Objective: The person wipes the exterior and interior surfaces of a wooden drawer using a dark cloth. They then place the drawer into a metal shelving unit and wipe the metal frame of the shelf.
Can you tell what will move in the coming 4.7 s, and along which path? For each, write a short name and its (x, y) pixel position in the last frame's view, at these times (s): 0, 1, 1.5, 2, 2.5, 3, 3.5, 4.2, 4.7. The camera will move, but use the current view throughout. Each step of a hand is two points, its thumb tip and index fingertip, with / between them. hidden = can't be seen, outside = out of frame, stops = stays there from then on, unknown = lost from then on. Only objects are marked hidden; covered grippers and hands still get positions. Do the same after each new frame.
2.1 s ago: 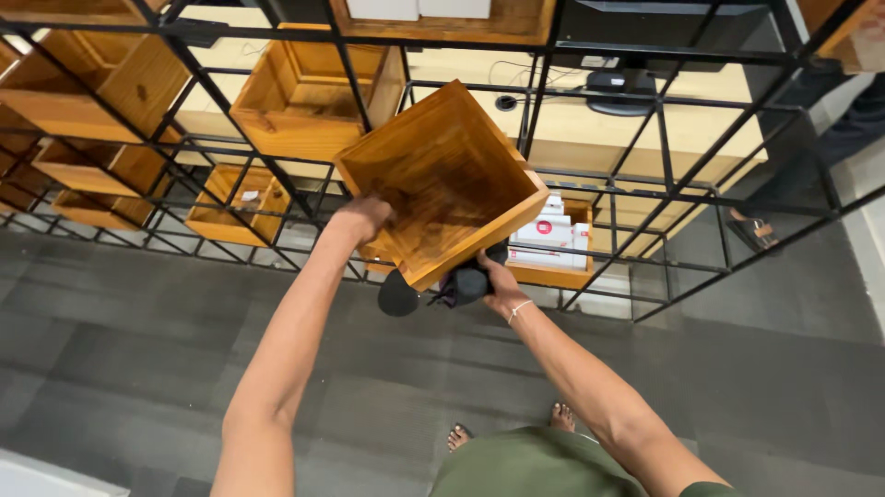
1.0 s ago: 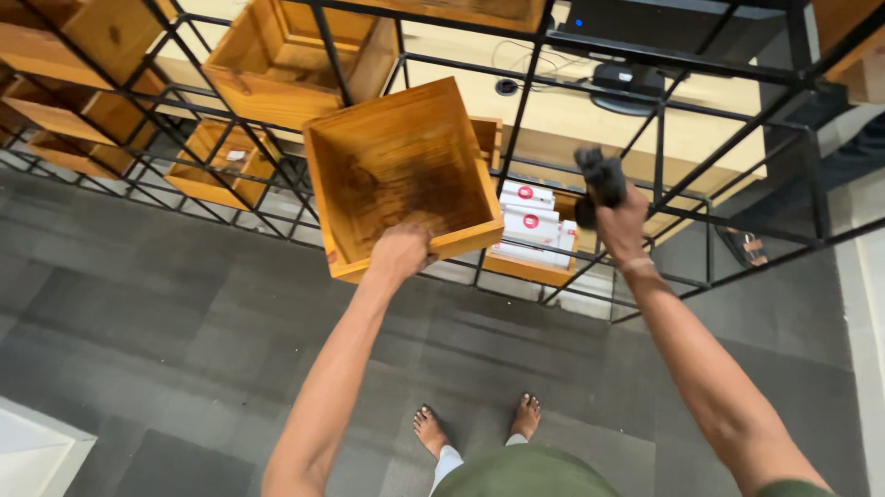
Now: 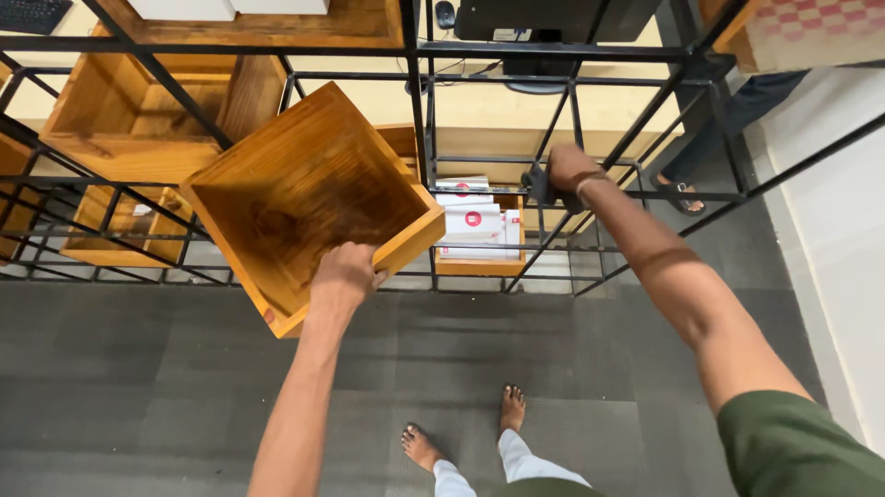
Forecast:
dark cloth: (550, 188) (596, 172) (563, 167) (547, 70) (435, 93) (420, 135) (464, 145) (431, 173) (652, 128)
left hand: (386, 275)/(375, 263) (382, 266)/(367, 251) (382, 259)/(368, 245) (378, 260)/(365, 256) (378, 262)/(365, 256) (378, 263)/(369, 254) (379, 282)/(366, 269) (374, 286)/(361, 272) (381, 284)/(367, 268)
right hand: (553, 165)/(555, 166) (558, 168)/(564, 163) (567, 137)/(570, 136) (531, 76)/(534, 67) (427, 79)/(431, 77) (399, 122)/(414, 117) (465, 144)/(458, 123) (427, 189)/(420, 180) (621, 145)/(641, 118)

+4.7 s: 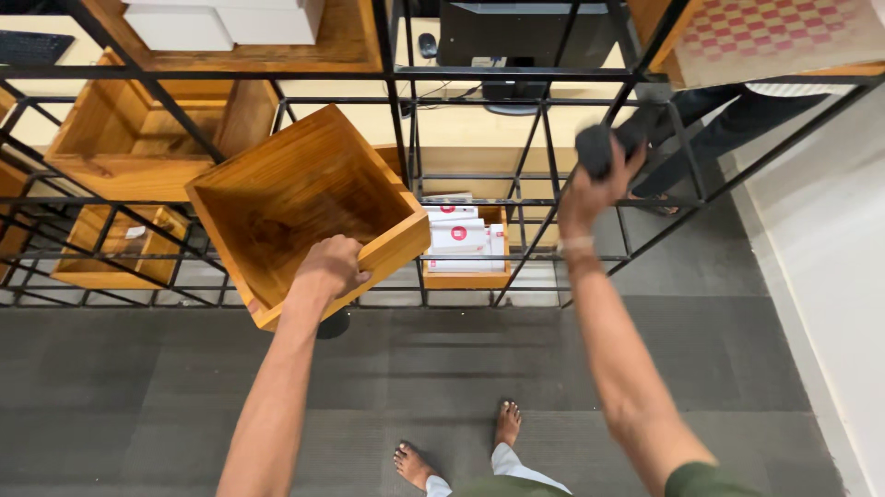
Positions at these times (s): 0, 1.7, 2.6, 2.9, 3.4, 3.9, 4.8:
large deep wooden drawer: (307, 214) (337, 233) (424, 296) (510, 305) (558, 230) (552, 226) (559, 227)
dark cloth: (608, 145) hidden (630, 304) (590, 391) (582, 329) (562, 335) (875, 167)
left hand: (367, 276)/(355, 261) (368, 293)/(350, 278) (453, 367)/(436, 339) (528, 403)/(526, 372) (520, 295)/(528, 281) (662, 307)/(621, 232) (635, 267)/(636, 263)

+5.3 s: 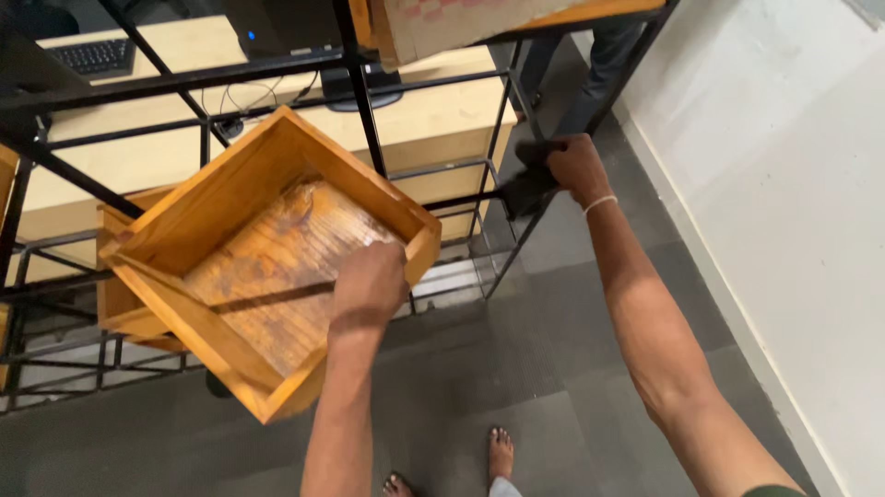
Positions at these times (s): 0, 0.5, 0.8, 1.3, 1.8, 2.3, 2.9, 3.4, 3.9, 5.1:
large deep wooden drawer: (274, 262) (277, 254) (276, 239) (278, 246) (282, 248) (293, 252) (284, 253) (277, 260) (277, 259) (264, 299)
dark cloth: (532, 179) (537, 132) (540, 107) (544, 70) (378, 103) (335, 7) (526, 87) (568, 153) (426, 203) (347, 313)
left hand: (392, 270)/(393, 270) (395, 272)/(395, 275) (391, 268)/(391, 275) (391, 266)/(391, 273) (389, 264)/(391, 272) (396, 269)/(397, 277) (391, 267)/(392, 273) (389, 269)/(391, 269) (384, 273)/(388, 262) (315, 370)/(305, 363)
right hand: (551, 149)/(554, 144) (512, 20)/(518, 10) (506, 37)/(512, 20) (483, 48)/(490, 33) (390, 82)/(388, 73) (366, 42)/(363, 24) (467, 63)/(468, 35) (521, 155)/(525, 148) (467, 231)/(432, 199) (364, 329)/(326, 299)

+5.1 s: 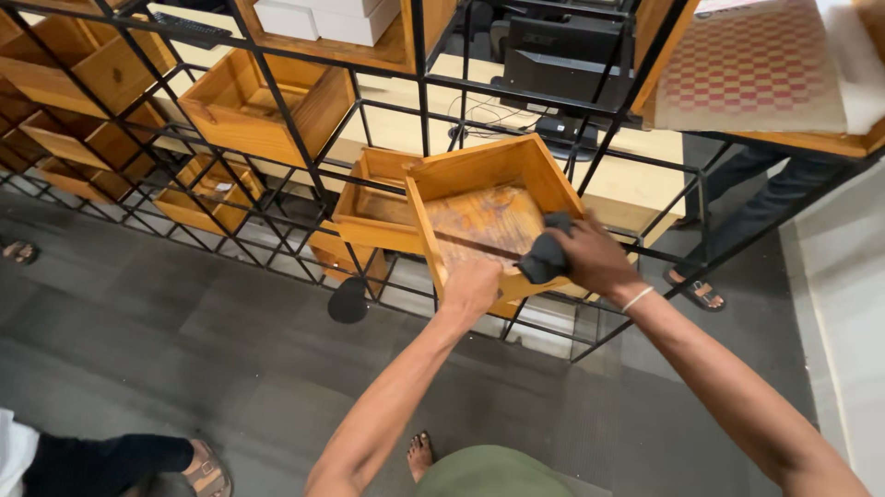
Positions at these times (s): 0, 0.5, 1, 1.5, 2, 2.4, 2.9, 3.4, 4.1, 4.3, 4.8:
large deep wooden drawer: (498, 224) (495, 240) (477, 241) (473, 229) (500, 171) (516, 134) (513, 133) (512, 138) (507, 143) (504, 146) (499, 139)
dark cloth: (548, 251) (512, 285) (486, 284) (471, 275) (500, 207) (516, 169) (512, 166) (512, 165) (510, 172) stops
left hand: (496, 287)/(493, 279) (462, 308)/(465, 286) (438, 305)/(444, 283) (430, 285)/(435, 267) (465, 222)/(471, 212) (486, 182)/(481, 186) (482, 188)/(485, 171) (480, 185)/(479, 174) (475, 187)/(473, 175) (470, 191)/(474, 174) (468, 187)/(471, 162)
right hand: (551, 267)/(541, 236) (518, 309)/(513, 276) (490, 308)/(489, 277) (477, 295)/(475, 267) (507, 227)/(502, 203) (523, 191)/(518, 171) (521, 182)/(517, 160) (516, 184)/(516, 162) (517, 190)/(516, 167) (517, 195)/(513, 170) (501, 198)/(511, 162)

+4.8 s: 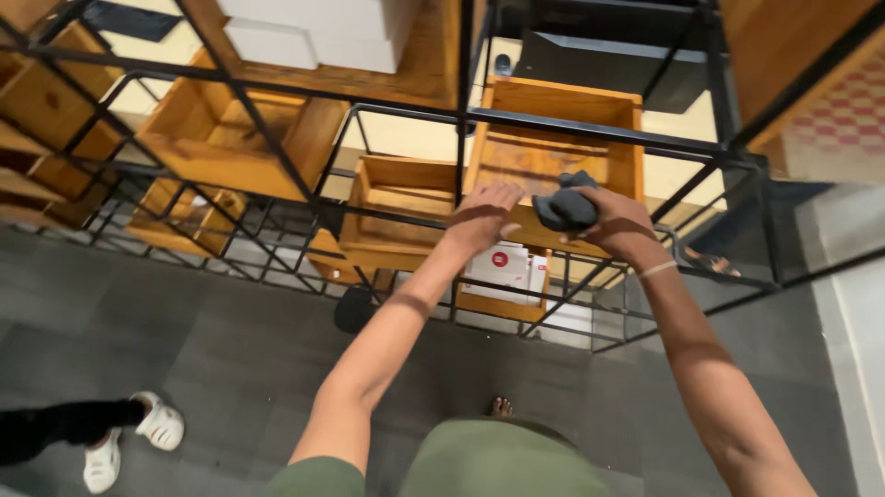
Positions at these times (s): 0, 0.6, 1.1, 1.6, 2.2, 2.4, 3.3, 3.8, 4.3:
large deep wooden drawer: (556, 166) (542, 181) stops
dark cloth: (566, 204) (587, 214) (459, 276) (489, 317) (560, 384) (584, 392) (496, 390) (527, 441) (497, 407)
left hand: (517, 226)/(520, 194) (256, 199)/(237, 152) (255, 179)/(277, 154) (248, 172)/(266, 155) (304, 242)/(278, 215) (355, 304)/(348, 275) (391, 283)/(396, 256) (390, 277)/(390, 262) (394, 257)/(396, 260)
right hand: (561, 240)/(570, 193) (619, 222)/(610, 204) (469, 262)/(473, 257) (538, 307)/(514, 288) (594, 365)/(578, 378) (583, 383)/(575, 390) (517, 387)/(509, 378) (546, 437)/(544, 437) (511, 410)/(515, 398)

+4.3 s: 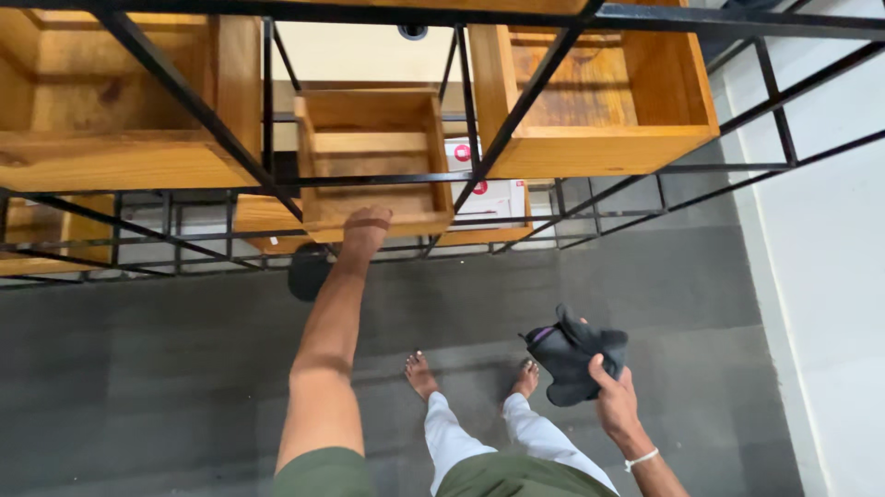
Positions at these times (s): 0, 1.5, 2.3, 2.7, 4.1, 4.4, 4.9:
dark cloth: (574, 356) (572, 333) (572, 357) (564, 367) (551, 392) (542, 361) (419, 341)
small shallow wooden drawer: (373, 163) (388, 205) (392, 207) (398, 228) (382, 407) (409, 431) (407, 385)
left hand: (380, 221)/(383, 223) (406, 252)/(404, 253) (409, 258)/(409, 259) (409, 288)/(408, 292) (394, 399)/(386, 403) (413, 432)/(414, 437) (396, 390)/(378, 400)
right hand: (595, 357)/(585, 340) (593, 332)/(579, 317) (595, 353)/(584, 347) (583, 358)/(571, 348) (565, 385)/(553, 375) (553, 355)/(543, 349) (420, 358)/(404, 342)

